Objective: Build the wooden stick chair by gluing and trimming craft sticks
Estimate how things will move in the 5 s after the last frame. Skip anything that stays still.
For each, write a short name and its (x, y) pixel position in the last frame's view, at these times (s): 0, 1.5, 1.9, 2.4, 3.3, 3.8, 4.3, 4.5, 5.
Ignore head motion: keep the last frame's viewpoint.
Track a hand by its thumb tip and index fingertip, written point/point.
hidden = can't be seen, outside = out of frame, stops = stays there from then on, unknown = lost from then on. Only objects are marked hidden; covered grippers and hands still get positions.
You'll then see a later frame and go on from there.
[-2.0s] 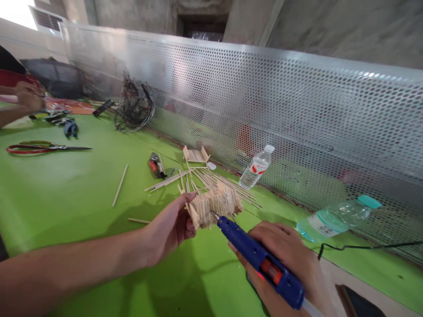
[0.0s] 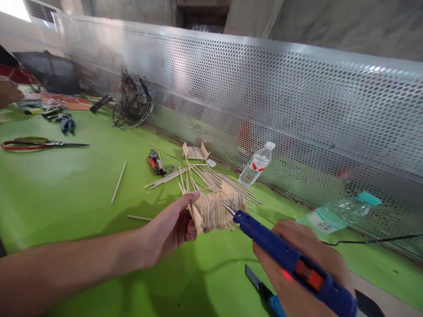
wooden stick chair: (217, 209) (217, 207) (213, 201) (214, 203) (215, 204) (217, 207) (215, 204) (214, 203) (215, 208)
blue hot glue gun: (289, 259) (274, 257) (264, 255) (269, 257) (274, 260) (286, 260) (266, 262) (261, 267) (280, 260)
right hand: (259, 238)/(274, 260) (253, 242)/(262, 253) (256, 247)/(270, 265) (255, 245)/(255, 240) (255, 246)/(259, 252) (261, 245)/(265, 246) (254, 243)/(251, 246) (255, 246)/(248, 252) (256, 243)/(258, 242)

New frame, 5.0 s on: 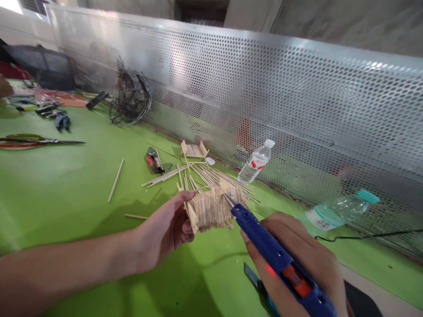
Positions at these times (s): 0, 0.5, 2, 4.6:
wooden stick chair: (214, 207) (210, 203) (212, 203) (202, 209)
blue hot glue gun: (280, 260) (264, 270) (287, 265) (290, 216)
left hand: (196, 194)/(199, 206) (189, 191)/(194, 201) (190, 190)/(195, 200) (184, 202)/(190, 197)
right hand: (255, 242)/(257, 242) (258, 240)/(254, 250) (249, 240)/(265, 260) (283, 218)/(287, 222)

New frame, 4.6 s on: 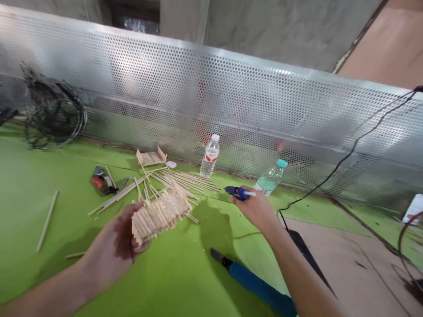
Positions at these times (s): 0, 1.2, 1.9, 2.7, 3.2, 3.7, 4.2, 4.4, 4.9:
wooden stick chair: (161, 214) (183, 235) (183, 241) (200, 249) (205, 260) (211, 270) (192, 307) (189, 309) (187, 240)
left hand: (140, 213)/(146, 206) (174, 229)/(175, 224) (170, 254)/(173, 220) (170, 263)/(180, 231) (164, 242)/(173, 219) (160, 247)/(178, 217) (169, 252)/(182, 236) (173, 255)/(179, 257) (165, 221)/(165, 237)
right hand: (234, 196)/(238, 198) (241, 250)/(234, 236) (250, 241)/(245, 221) (223, 227)/(220, 220) unknown

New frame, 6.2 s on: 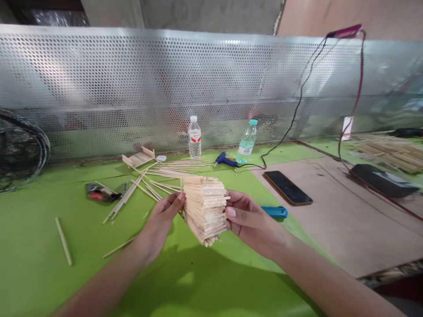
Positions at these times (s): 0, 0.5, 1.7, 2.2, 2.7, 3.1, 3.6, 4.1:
left hand: (180, 193)/(187, 194) (181, 191)/(187, 192) (185, 193)/(184, 206) (184, 194)/(184, 204) (184, 193)/(185, 202) (184, 193)/(185, 203) (185, 193)/(186, 204) (184, 194)/(184, 207)
right hand: (225, 211)/(213, 197) (228, 205)/(214, 196) (224, 194)/(215, 191) (225, 194)/(217, 193) (227, 199)/(220, 193) (228, 199)/(224, 193) (228, 207)/(221, 190) (229, 204)/(223, 193)

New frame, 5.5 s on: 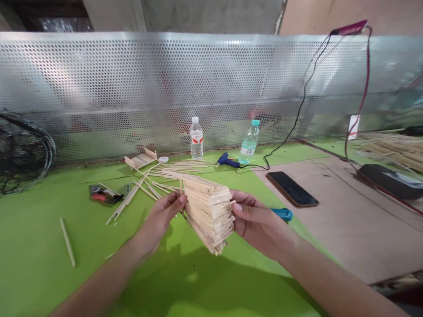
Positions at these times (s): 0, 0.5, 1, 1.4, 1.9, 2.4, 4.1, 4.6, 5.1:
wooden stick chair: (208, 212) (207, 218) (199, 209) (211, 239) (211, 224) (214, 224) (207, 216) (201, 209) (195, 201)
left hand: (186, 196)/(190, 197) (183, 197)/(187, 199) (179, 198)/(178, 202) (186, 230)/(178, 224) (190, 236)/(203, 238) (196, 238)/(206, 233) (188, 223)/(195, 218) (194, 214)/(189, 213) (188, 206)/(187, 204)
right hand: (232, 207)/(223, 195) (235, 212)/(217, 200) (237, 200)/(223, 216) (231, 201)/(217, 222) (221, 191)/(221, 193) (210, 204)/(218, 208) (238, 176)/(241, 183) (228, 184)/(233, 194) (217, 202)/(211, 191)

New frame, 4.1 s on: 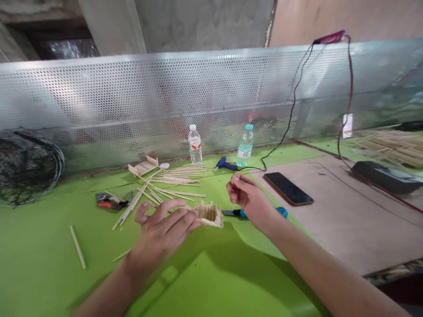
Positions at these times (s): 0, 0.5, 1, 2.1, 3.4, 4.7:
wooden stick chair: (206, 216) (200, 210) (194, 203) (200, 192) (197, 211) (197, 230)
left hand: (189, 223)/(194, 218) (193, 215)/(189, 214) (188, 207)/(186, 206) (174, 223)/(174, 209) (186, 203)/(184, 192) (190, 211)/(193, 215)
right hand: (232, 178)/(236, 184) (223, 185)/(228, 195) (213, 202)/(208, 193) (220, 204)/(213, 199) (218, 214)/(207, 218) (212, 228)/(204, 229)

